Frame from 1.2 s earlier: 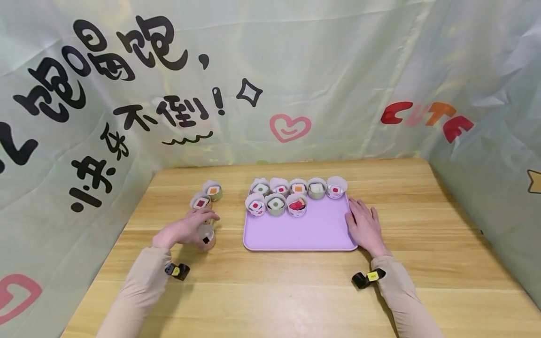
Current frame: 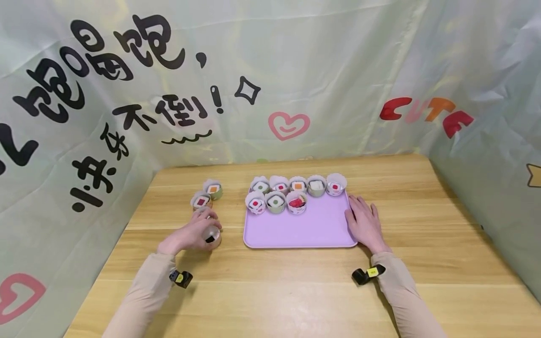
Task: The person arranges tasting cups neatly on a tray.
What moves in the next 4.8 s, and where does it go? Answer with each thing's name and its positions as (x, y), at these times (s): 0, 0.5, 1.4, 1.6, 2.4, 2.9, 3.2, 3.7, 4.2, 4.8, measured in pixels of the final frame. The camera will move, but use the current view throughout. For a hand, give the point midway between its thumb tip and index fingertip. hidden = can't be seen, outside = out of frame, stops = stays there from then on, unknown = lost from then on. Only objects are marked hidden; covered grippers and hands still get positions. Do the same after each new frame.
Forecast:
pink tasting cup with black-topped piece: (211, 237) (216, 233) (231, 231) (233, 228) (303, 223) (315, 215) (319, 208) (317, 201) stops
left hand: (220, 238) (222, 235) (237, 233) (240, 229) (312, 221) (322, 213) (326, 204) (323, 199) (260, 198) (225, 210)

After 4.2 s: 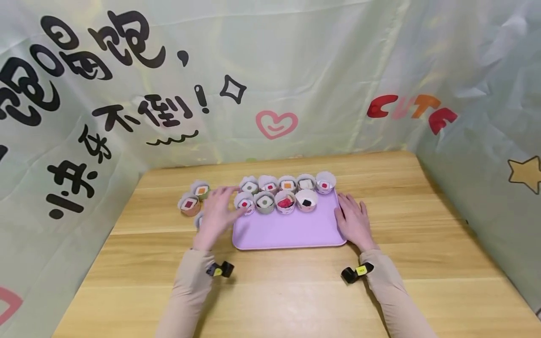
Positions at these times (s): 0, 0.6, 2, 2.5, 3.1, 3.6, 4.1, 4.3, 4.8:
patterned tasting cup with dark red square piece: (200, 222) (200, 222) (206, 221) (206, 221) (205, 217) (208, 216) (216, 219) (225, 223) (226, 225)
left hand: (249, 199) (213, 212) (214, 220) (214, 219) (214, 214) (217, 212) (228, 217) (236, 220) (238, 221)

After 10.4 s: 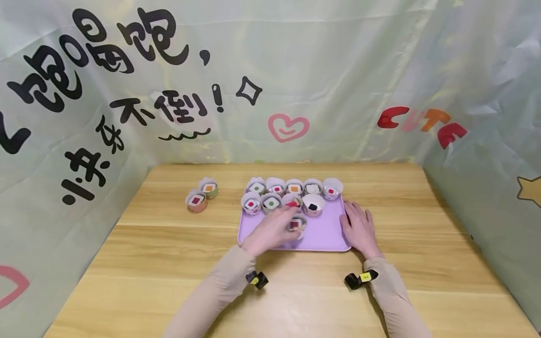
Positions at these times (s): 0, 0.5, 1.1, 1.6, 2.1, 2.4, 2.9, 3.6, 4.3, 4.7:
patterned tasting cup with dark red square piece: (296, 226) (330, 223) (337, 209) (335, 205) stops
left hand: (306, 224) (337, 223) (344, 210) (338, 205) (310, 194) (291, 187) (249, 178) (214, 181) (214, 192) (213, 193)

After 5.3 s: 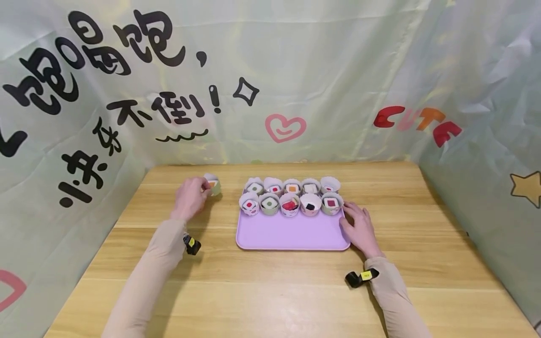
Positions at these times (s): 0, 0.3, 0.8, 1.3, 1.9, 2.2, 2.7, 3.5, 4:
green tasting cup with orange square piece: (211, 185) (217, 189) (228, 201) (244, 220) (249, 226) stops
left hand: (212, 191) (219, 197) (230, 212) (244, 230) (250, 237) (250, 235) (250, 232) (247, 229) (237, 221)

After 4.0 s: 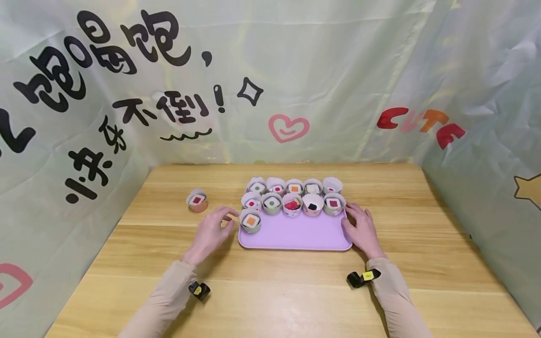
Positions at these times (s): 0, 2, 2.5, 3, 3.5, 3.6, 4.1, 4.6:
left hand: (240, 220) (233, 211) (244, 211) (247, 209) (229, 198) (224, 197) (205, 192) (203, 194)

